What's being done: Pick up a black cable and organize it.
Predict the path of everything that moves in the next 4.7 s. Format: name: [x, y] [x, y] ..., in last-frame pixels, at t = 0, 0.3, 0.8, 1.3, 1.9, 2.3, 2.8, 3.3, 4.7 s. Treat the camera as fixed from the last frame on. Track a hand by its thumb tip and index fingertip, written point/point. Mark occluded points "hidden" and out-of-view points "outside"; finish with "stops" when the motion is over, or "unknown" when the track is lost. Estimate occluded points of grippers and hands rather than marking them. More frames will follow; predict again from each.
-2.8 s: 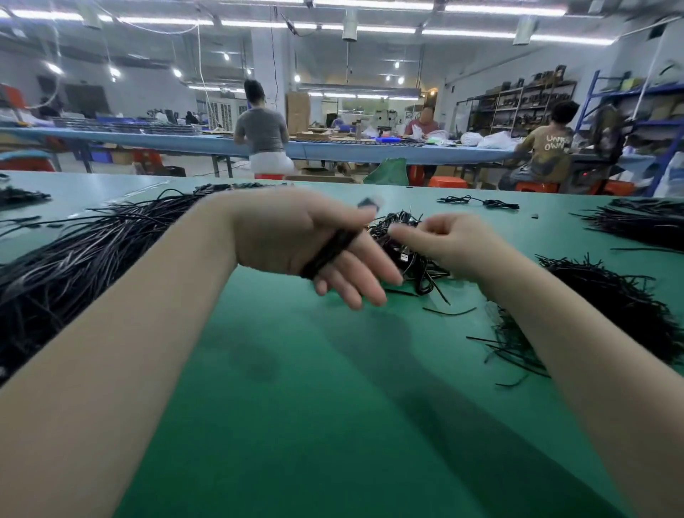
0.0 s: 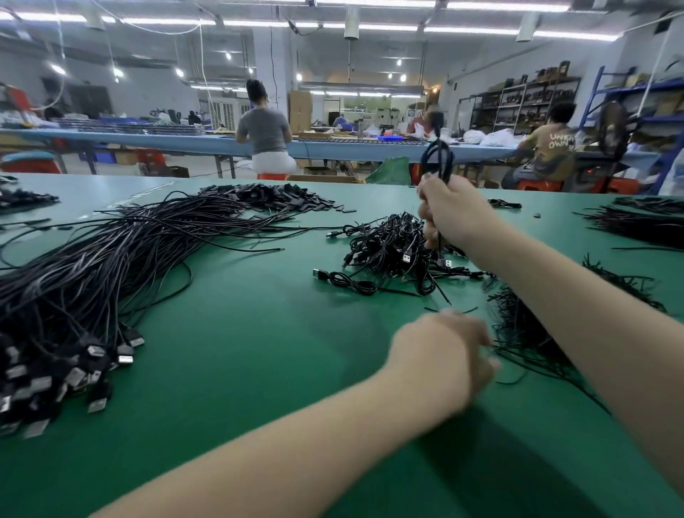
black USB cable: [436, 171] [377, 242] [379, 286] [347, 282] [339, 273] [364, 287] [402, 310] [361, 268] [357, 295]
black twist tie: [484, 339] [484, 339] [484, 339] [468, 333] [358, 268] [372, 279] [393, 296] [368, 284] [368, 296]
left hand: [493, 350]/[478, 337] [373, 256]/[339, 202] [350, 299]/[349, 309] [349, 282]/[332, 301] [349, 274]/[338, 297] [350, 288]/[348, 283] [390, 306]/[374, 311] [364, 273]/[357, 294] [364, 286]/[377, 286]
right hand: [419, 177]/[418, 201] [374, 249]/[391, 274] [398, 299]/[395, 279] [465, 334]/[472, 332] [371, 264]/[366, 254] [347, 277]/[340, 272] [386, 287]/[401, 291] [368, 280]/[371, 287] [366, 298]/[367, 300]

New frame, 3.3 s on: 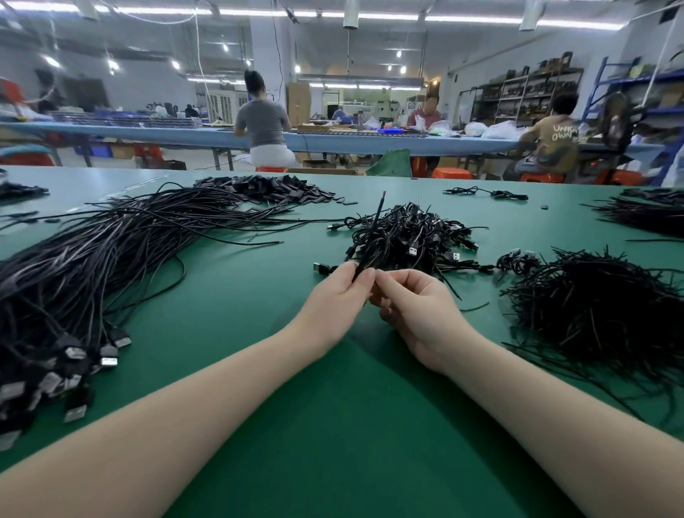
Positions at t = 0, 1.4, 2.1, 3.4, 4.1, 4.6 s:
black USB cable: [366, 262] [362, 291] [371, 279] [382, 229] [353, 230] [363, 243]
black twist tie: [375, 279] [375, 291] [383, 275] [387, 248] [364, 228] [373, 231]
left hand: [369, 267]/[362, 289] [369, 281]/[383, 281] [378, 264]/[385, 272] [367, 245]/[389, 228] [351, 228]/[363, 234] [373, 236]/[360, 270]
right hand: [373, 274]/[377, 282] [371, 293]/[373, 296] [401, 271]/[396, 276] [394, 233]/[395, 233] [386, 237]/[380, 242] [381, 237]/[373, 236]

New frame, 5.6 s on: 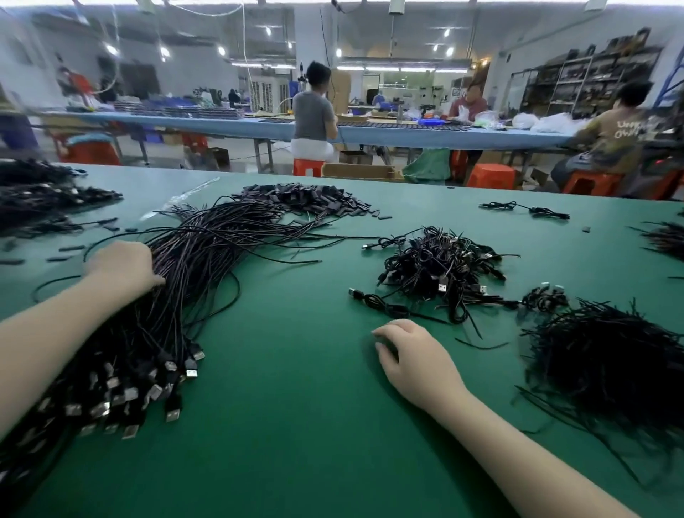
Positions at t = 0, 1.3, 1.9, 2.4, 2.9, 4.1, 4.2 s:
black USB cable: hidden hidden hidden [352, 327] [450, 292] [358, 274] [349, 299]
left hand: [163, 283]/[130, 279] [147, 303]/[124, 304] unknown
right hand: [379, 342]/[371, 334] [385, 342]/[375, 339] [385, 342]/[375, 337] [372, 317]/[380, 251] [434, 294]/[427, 313] [359, 276]/[341, 305] [349, 314]/[330, 346]

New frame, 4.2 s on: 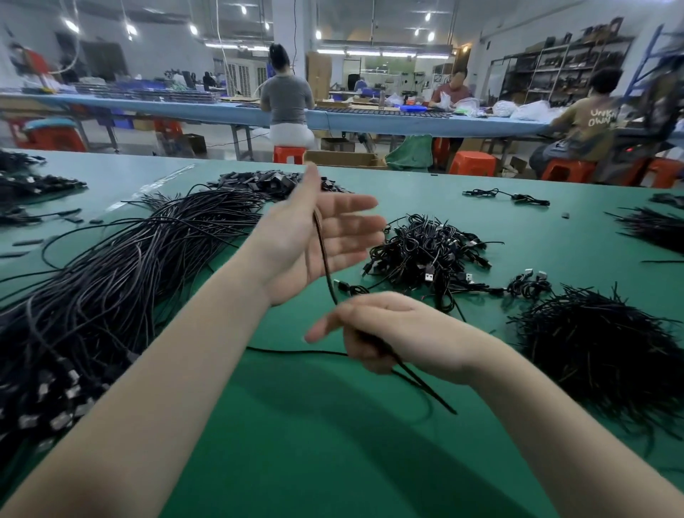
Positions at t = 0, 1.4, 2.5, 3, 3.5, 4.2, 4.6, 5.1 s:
black USB cable: [333, 294] [321, 290] [356, 289] [374, 283] [390, 291] [426, 300] [413, 334] [349, 281]
left hand: [318, 164]/[377, 214] [365, 235]/[381, 319] [371, 241]/[367, 269] [378, 229]/[385, 262] [394, 250]/[401, 278] [390, 276]/[398, 258] [379, 344]/[382, 343] [350, 285]/[349, 306]
right hand: [334, 310]/[314, 345] [396, 260]/[393, 288] [374, 285]/[369, 287] [373, 272]/[357, 289] [368, 289]/[387, 316] [418, 316]/[422, 325] [412, 335]/[426, 346] [446, 311]/[459, 301]

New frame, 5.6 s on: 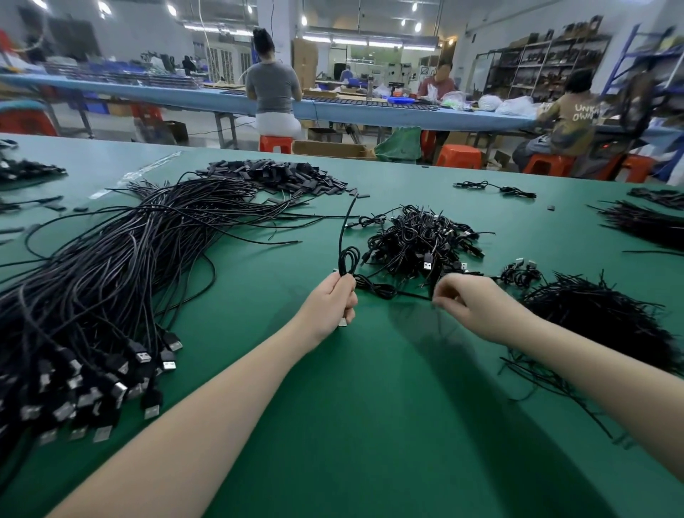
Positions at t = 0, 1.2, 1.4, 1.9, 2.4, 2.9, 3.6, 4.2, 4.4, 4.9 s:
black USB cable: [346, 271] [419, 317] [382, 277] [371, 276] [374, 264] [399, 259] [402, 249] [373, 286] [366, 280] [434, 209]
black twist tie: [441, 309] [418, 305] [394, 283] [383, 283] [388, 280] [401, 273] [411, 254] [397, 280] [390, 269] hidden
left hand: [351, 279]/[346, 293] [409, 313]/[395, 317] [383, 282]/[384, 289] [372, 280]/[371, 287] [374, 268]/[379, 277] [387, 275]/[398, 256] [387, 249]/[399, 237] [395, 284]/[396, 289] [386, 272]/[387, 282] [195, 235]/[200, 225]
right hand: [434, 299]/[432, 299] [411, 297]/[414, 302] [390, 284]/[394, 285] [372, 287]/[370, 295] [389, 274]/[388, 278] [398, 266]/[405, 273] [411, 254]/[414, 256] [411, 272]/[406, 273] [405, 259]/[401, 261] [390, 275]/[381, 249]

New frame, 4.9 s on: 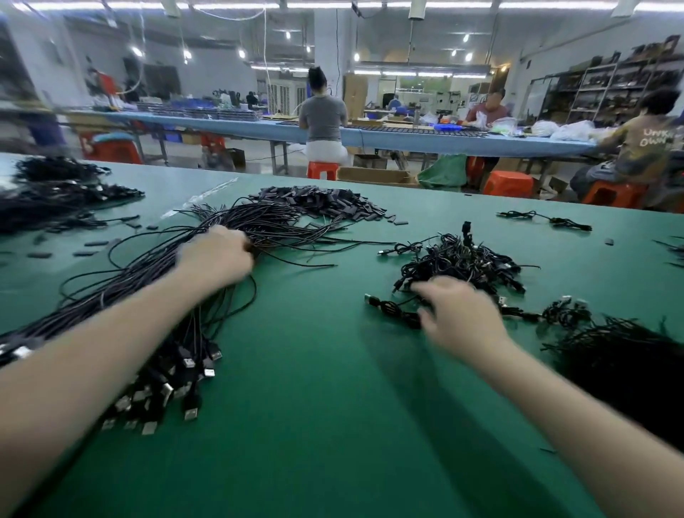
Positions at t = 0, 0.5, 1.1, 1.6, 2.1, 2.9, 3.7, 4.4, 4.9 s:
black USB cable: hidden hidden [359, 274] [423, 274] [370, 310] [362, 245] [362, 243] [388, 263] [392, 292]
left hand: [242, 256]/[247, 247] [123, 268]/[102, 284] [390, 239]/[411, 249] [376, 259]/[366, 254] [379, 210]/[370, 227] [376, 180]/[389, 218] [380, 197]/[413, 239] [392, 211]/[402, 229] [408, 244]/[412, 263]
right hand: [420, 305]/[412, 277] [400, 351]/[393, 342] [388, 309]/[424, 240] [430, 269]/[421, 287] [375, 324]/[357, 340] [374, 328]/[373, 361] [393, 313]/[397, 341] [386, 318]/[377, 339] [410, 288]/[402, 300]

